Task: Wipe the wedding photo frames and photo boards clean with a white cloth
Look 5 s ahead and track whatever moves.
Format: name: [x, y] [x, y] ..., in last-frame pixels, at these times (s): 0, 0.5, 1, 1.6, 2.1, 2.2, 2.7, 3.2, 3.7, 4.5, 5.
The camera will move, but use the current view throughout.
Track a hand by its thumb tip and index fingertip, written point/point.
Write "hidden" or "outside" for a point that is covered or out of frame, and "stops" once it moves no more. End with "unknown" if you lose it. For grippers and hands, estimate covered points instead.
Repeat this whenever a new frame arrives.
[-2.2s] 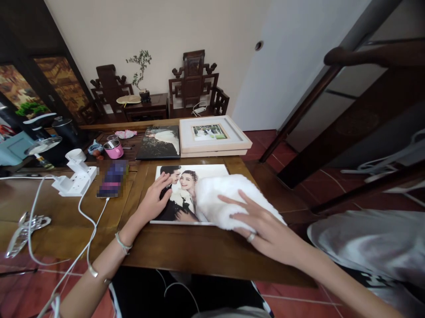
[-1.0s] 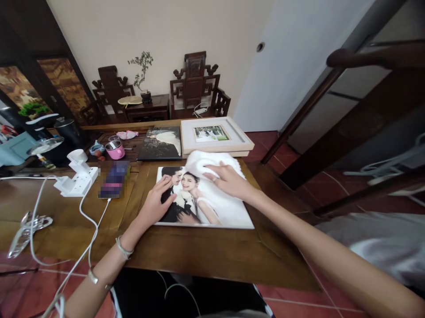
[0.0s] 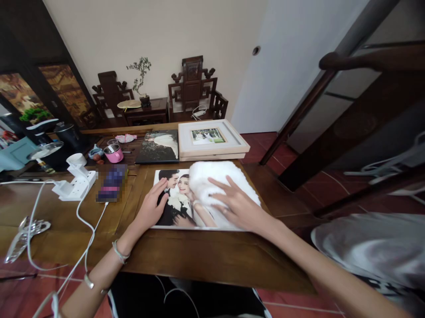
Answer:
white fluffy cloth: [219, 184] [215, 182] [223, 200] [215, 171] [228, 223] [222, 201] [218, 194] [200, 178] [202, 215] [202, 222] [195, 178]
right hand: [218, 204]/[208, 204] [215, 201]/[205, 200] [223, 224]/[214, 226] [209, 184]/[202, 182] [234, 255]/[224, 258] [225, 225]/[215, 227] [218, 215]/[205, 215] [198, 197]/[188, 195] [207, 243]/[190, 243] [208, 255]/[190, 253] [189, 198]/[179, 195]

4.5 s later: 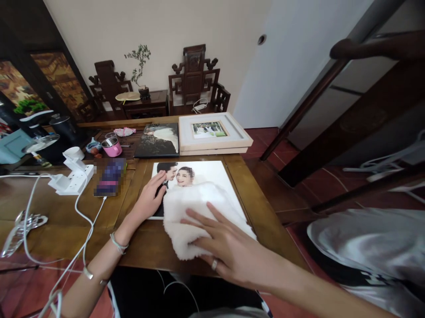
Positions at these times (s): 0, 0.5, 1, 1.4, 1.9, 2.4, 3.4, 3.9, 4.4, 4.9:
white fluffy cloth: [203, 217] [196, 173] [208, 187] [189, 190] [205, 182] [184, 162] [212, 159] [232, 217] [211, 165] [218, 209]
left hand: [167, 186]/[170, 175] [166, 185]/[170, 174] [165, 186]/[170, 175] [156, 178]/[162, 168] [168, 188]/[170, 176] stops
right hand: [209, 250]/[189, 249] [189, 193]/[179, 190] [204, 205]/[192, 203] [185, 216]/[171, 213] [200, 197]/[191, 198] [175, 168]/[171, 170] [211, 170]/[205, 170] [232, 248]/[225, 250] [201, 175]/[195, 173] [217, 238]/[203, 237]

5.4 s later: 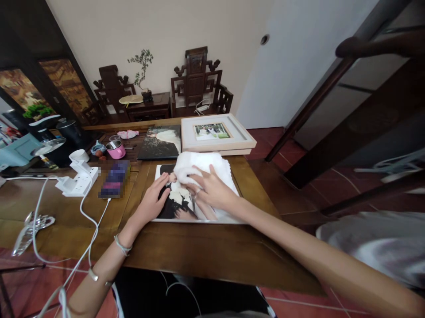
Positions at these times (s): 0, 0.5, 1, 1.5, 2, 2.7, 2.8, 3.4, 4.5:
white fluffy cloth: [201, 171] [204, 190] [201, 194] [200, 171] [205, 212] [190, 194] [189, 208] [189, 164] [220, 170]
left hand: [170, 189]/[172, 176] [169, 188]/[173, 177] [169, 189]/[172, 177] [168, 188]/[173, 177] [167, 188]/[173, 178] [157, 181]/[162, 169] [162, 183]/[165, 171] [172, 191]/[173, 178] [172, 190]/[172, 177]
right hand: [195, 186]/[184, 184] [202, 211]/[191, 210] [200, 219]/[187, 218] [194, 186]/[185, 184] [207, 241]/[192, 242] [184, 223]/[174, 225] [193, 237]/[180, 241] [179, 166]/[175, 173] [213, 183]/[205, 181]

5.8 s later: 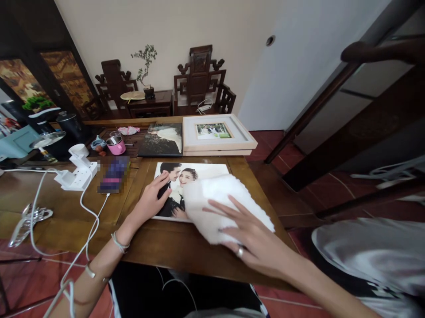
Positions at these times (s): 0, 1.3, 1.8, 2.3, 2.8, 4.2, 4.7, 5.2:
white fluffy cloth: [224, 208] [218, 178] [225, 212] [219, 168] [220, 219] [218, 170] [227, 203] [215, 182]
right hand: [224, 237]/[217, 240] [216, 197]/[210, 197] [222, 241]/[211, 242] [211, 182]/[206, 178] [219, 251]/[210, 251] [213, 184]/[206, 182] [224, 229]/[213, 230] [212, 201]/[201, 200]

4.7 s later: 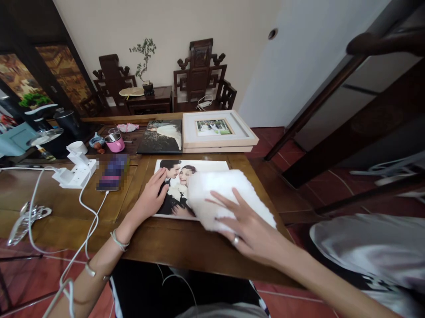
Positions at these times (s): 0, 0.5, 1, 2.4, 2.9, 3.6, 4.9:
white fluffy cloth: [227, 201] [215, 180] [215, 191] [208, 210] [199, 160] [202, 201] [216, 168]
right hand: [224, 226]/[213, 227] [212, 198]/[201, 197] [211, 216]/[197, 213] [206, 241]/[196, 240] [193, 174]/[183, 172] [205, 229]/[191, 230] [207, 185]/[198, 182]

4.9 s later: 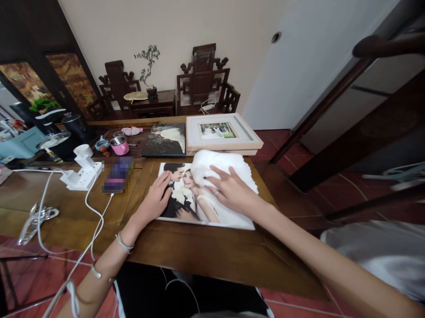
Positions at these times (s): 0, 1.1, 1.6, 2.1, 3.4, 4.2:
white fluffy cloth: [221, 171] [191, 163] [214, 165] [236, 217] [227, 181] [221, 205]
right hand: [212, 188]/[203, 185] [181, 171]/[177, 177] [207, 170]/[200, 171] [236, 245]/[230, 250] [223, 199]/[215, 198] [223, 241]/[210, 242]

